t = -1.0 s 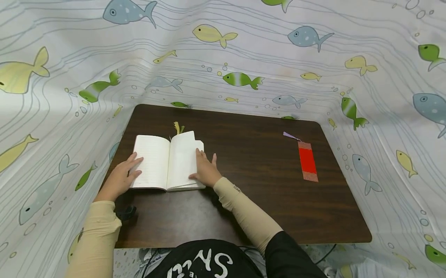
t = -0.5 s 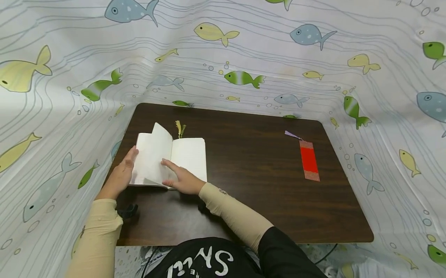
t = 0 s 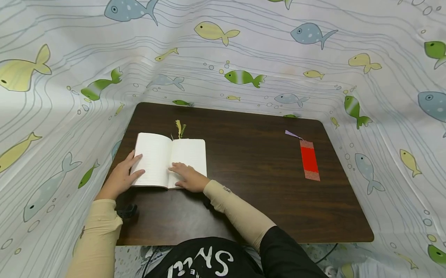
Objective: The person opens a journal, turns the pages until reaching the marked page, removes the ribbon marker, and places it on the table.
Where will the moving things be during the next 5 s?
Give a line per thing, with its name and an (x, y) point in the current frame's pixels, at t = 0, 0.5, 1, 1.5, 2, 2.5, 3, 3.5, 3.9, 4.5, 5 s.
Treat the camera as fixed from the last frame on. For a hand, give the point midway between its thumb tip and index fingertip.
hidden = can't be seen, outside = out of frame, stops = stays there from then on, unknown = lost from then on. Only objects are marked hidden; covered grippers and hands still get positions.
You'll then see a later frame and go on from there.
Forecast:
left hand: (137, 162) (138, 163) (138, 164) (130, 154) (135, 160) (137, 164) (137, 164) (135, 160) (126, 153) (136, 165) (135, 166)
right hand: (167, 177) (191, 172) (191, 163) (160, 174) (165, 181) (192, 173) (195, 168) (172, 161) (156, 181) (181, 174) (194, 168)

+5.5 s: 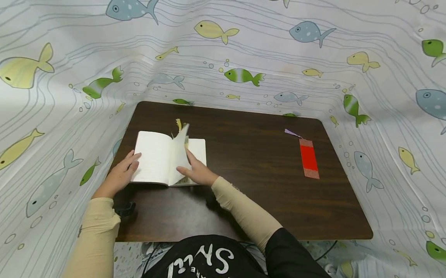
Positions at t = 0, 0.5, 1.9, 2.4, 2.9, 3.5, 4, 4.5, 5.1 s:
cream yellow tasseled bookmark: hidden (179, 155) (275, 153) stops
left hand: (133, 158) (136, 159) (138, 163) (138, 163) (135, 166) (135, 167) (134, 164) (134, 161) (136, 169)
right hand: (175, 158) (148, 178) (275, 154) (278, 152) (237, 151) (192, 172) (180, 162) (167, 174) (194, 165)

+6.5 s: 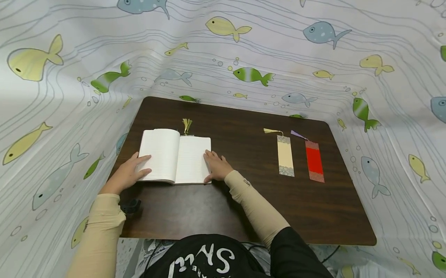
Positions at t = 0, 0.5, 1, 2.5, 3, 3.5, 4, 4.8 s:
left hand: (145, 164) (145, 166) (140, 158) (143, 169) (143, 164) (137, 155) (144, 166) (143, 165)
right hand: (198, 168) (199, 160) (173, 162) (199, 162) (179, 157) (154, 177) (192, 169) (189, 159)

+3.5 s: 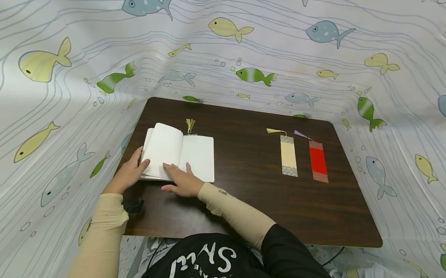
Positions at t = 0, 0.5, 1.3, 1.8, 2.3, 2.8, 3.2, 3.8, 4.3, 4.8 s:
pale green tasseled bookmark: hidden hidden (185, 169) (185, 169) (184, 160) (187, 158) (242, 155) (264, 155) stops
left hand: (141, 155) (148, 165) (147, 164) (139, 153) (145, 160) (147, 166) stops
right hand: (157, 176) (195, 169) (192, 158) (162, 180) (183, 156) (186, 158) (239, 154) (245, 153) (201, 172) (201, 162)

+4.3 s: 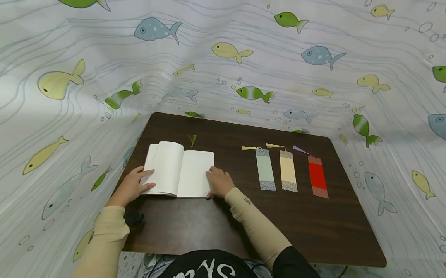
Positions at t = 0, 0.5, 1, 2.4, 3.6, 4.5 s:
left hand: (149, 178) (149, 179) (143, 169) (146, 174) (148, 176) (147, 171)
right hand: (201, 185) (202, 174) (168, 186) (197, 171) (197, 183) (177, 178)

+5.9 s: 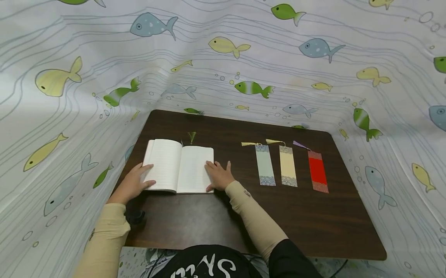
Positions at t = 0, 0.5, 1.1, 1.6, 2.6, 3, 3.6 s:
navy and olive tasseled bookmark: hidden hidden (190, 165) (188, 167) (202, 161) (237, 162) hidden
left hand: (149, 175) (148, 174) (144, 165) (142, 168) stops
right hand: (200, 178) (200, 168) (159, 183) (188, 165) (201, 158) (234, 160) unknown

